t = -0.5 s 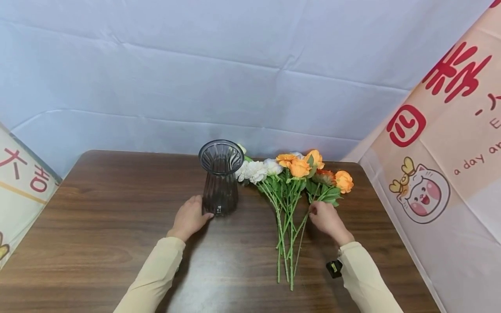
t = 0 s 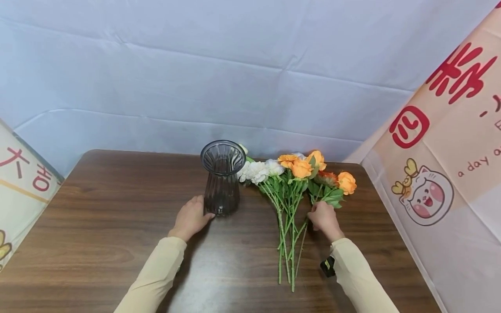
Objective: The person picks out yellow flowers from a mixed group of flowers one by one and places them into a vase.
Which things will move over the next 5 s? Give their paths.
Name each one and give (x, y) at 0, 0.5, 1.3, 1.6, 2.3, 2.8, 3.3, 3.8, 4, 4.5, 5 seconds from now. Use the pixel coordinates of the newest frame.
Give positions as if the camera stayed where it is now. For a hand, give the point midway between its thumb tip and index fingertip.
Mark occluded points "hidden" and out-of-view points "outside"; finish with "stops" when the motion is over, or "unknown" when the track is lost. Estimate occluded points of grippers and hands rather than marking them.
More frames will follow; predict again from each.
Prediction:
orange sunflower: (319, 199) (320, 198) (321, 198) (322, 197) (327, 191) (334, 182) (334, 179) (327, 177) (325, 175) (327, 173) (328, 159)
right hand: (317, 216) (318, 218) (318, 219) (318, 218) (323, 215) (327, 205) (325, 199) (316, 196) (313, 194) (313, 188) (313, 171)

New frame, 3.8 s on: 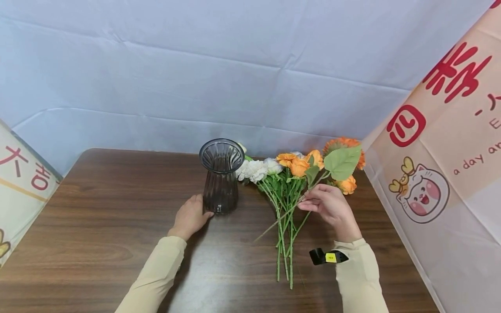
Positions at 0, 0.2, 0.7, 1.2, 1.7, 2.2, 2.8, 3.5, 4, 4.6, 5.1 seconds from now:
orange sunflower: (325, 175) (323, 174) (325, 171) (326, 157) (330, 135) (330, 123) (316, 119) (296, 119) (282, 125) (259, 133) (258, 134)
right hand: (314, 194) (311, 192) (311, 187) (311, 169) (310, 149) (307, 137) (290, 138) (272, 142) (259, 148) (254, 161) (262, 166)

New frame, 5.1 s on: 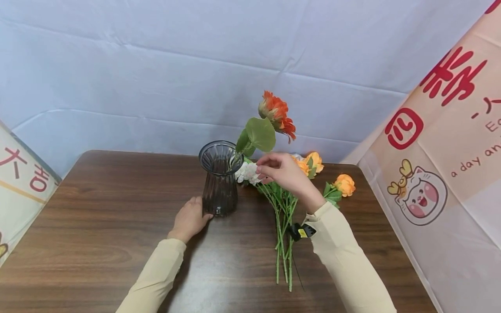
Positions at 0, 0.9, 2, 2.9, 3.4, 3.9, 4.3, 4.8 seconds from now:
large yellow-orange rose: (308, 176) (308, 176) (308, 176) (308, 176) (305, 183) (307, 184) (311, 183) (316, 184)
right hand: (262, 168) (299, 180) (308, 199) (302, 201) (301, 202) (301, 204) (304, 204) (308, 203)

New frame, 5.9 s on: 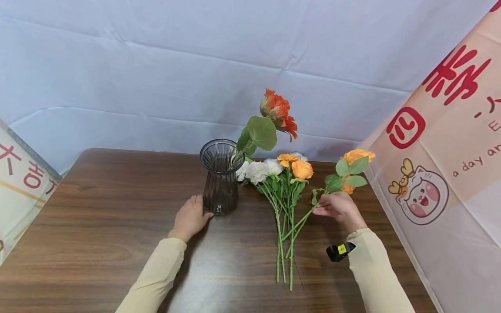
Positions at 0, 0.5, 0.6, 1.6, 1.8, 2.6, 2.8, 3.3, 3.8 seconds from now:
large yellow-orange rose: (334, 185) (333, 184) (333, 184) (327, 184) (329, 181) (331, 161) (330, 156) (331, 144) (330, 140)
right hand: (325, 200) (322, 199) (321, 200) (314, 199) (315, 197) (315, 175) (314, 170) (309, 158) (305, 152)

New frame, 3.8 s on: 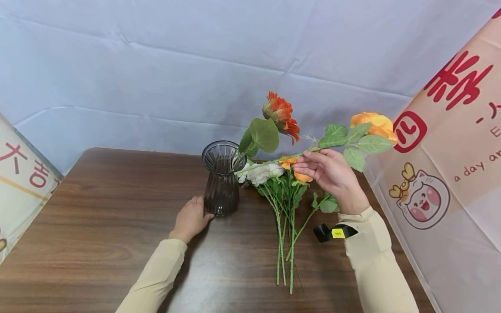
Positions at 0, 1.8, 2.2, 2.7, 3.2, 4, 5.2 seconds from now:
large yellow-orange rose: (332, 143) (313, 130) (306, 128) (295, 124) (285, 126) (270, 125) (266, 126)
right hand: (307, 155) (285, 145) (279, 145) (270, 145) (261, 148) (257, 157) (263, 159)

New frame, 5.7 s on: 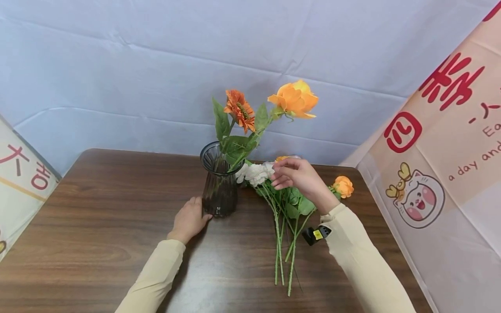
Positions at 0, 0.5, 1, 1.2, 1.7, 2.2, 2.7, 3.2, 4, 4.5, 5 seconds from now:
small yellow-orange rose: (300, 208) (300, 208) (300, 208) (300, 208) (300, 208) (302, 208) (302, 208) (303, 206) (306, 204) (311, 201) (314, 198)
right hand: (279, 168) (295, 182) (303, 206) (304, 213) (303, 222) (300, 225) (300, 226) (301, 226) (305, 225) (308, 224) (312, 220)

